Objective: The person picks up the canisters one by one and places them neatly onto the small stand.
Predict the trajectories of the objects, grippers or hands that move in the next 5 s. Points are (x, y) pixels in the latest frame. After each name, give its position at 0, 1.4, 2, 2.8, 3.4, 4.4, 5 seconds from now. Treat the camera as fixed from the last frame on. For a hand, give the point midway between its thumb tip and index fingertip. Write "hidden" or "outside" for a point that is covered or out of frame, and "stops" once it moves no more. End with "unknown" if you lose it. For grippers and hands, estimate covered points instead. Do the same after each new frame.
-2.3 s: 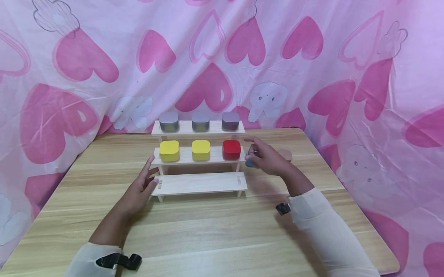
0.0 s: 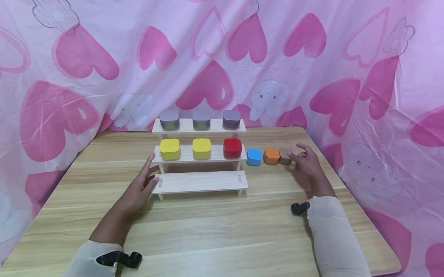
beige square canister: (286, 155) (286, 156) (288, 154) (289, 145) (278, 145) (251, 151) (218, 162)
right hand: (295, 147) (290, 154) (293, 153) (296, 142) (283, 142) (254, 152) (219, 164)

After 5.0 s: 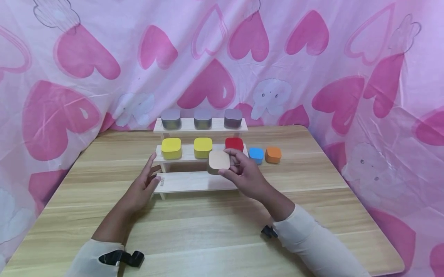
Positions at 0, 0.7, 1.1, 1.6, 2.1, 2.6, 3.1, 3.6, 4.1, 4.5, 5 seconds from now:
beige square canister: (219, 162) (190, 175) (180, 178) (174, 178) stops
right hand: (220, 163) (191, 176) (179, 182) (173, 181) (171, 181) (171, 180) (172, 178) (176, 178) (186, 169) (204, 161) (240, 138)

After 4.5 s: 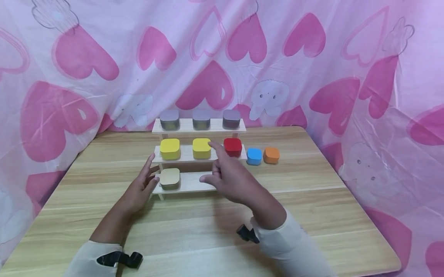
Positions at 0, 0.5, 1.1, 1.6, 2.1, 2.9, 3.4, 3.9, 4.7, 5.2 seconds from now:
orange square canister: (271, 155) (271, 155) (271, 155) (271, 155) (271, 155) (271, 155) (271, 155) (273, 154) (276, 150) (275, 144)
right hand: (203, 161) (239, 139) (276, 124) (279, 136) (277, 146) (276, 153) (273, 153) (275, 153) (278, 148) (277, 143)

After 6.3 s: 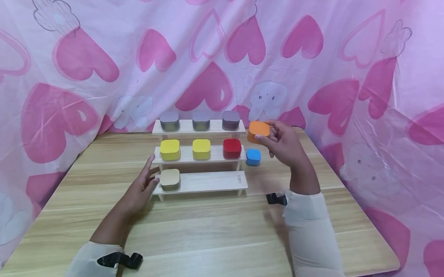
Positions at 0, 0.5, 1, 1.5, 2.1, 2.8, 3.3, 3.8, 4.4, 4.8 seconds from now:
orange square canister: (259, 132) (234, 142) (212, 158) (202, 173) (201, 178) stops
right hand: (259, 130) (234, 143) (211, 160) (202, 176) (202, 181) (202, 181) (202, 181) (204, 180) (214, 177) (226, 169)

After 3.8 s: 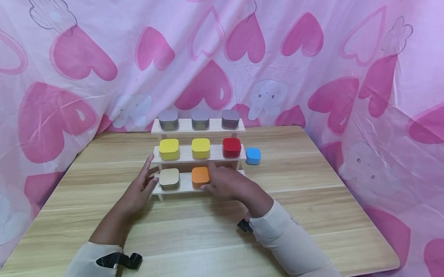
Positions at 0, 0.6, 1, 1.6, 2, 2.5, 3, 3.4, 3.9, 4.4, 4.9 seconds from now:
right hand: (203, 179) (214, 177) (226, 168) (258, 146) (264, 143) (262, 147) (259, 148) (258, 152) stops

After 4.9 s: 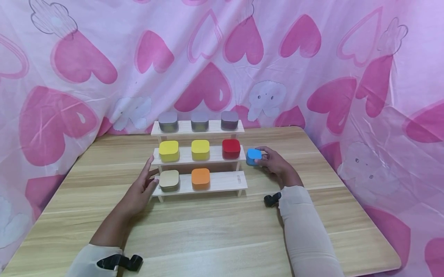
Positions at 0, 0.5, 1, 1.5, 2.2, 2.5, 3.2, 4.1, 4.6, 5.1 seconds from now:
blue square canister: (254, 157) (257, 155) (261, 151) (261, 143) (253, 144) (245, 151) (236, 171) (233, 179) stops
right hand: (256, 156) (259, 153) (263, 149) (263, 142) (254, 143) (247, 153) (238, 173) (235, 182) stops

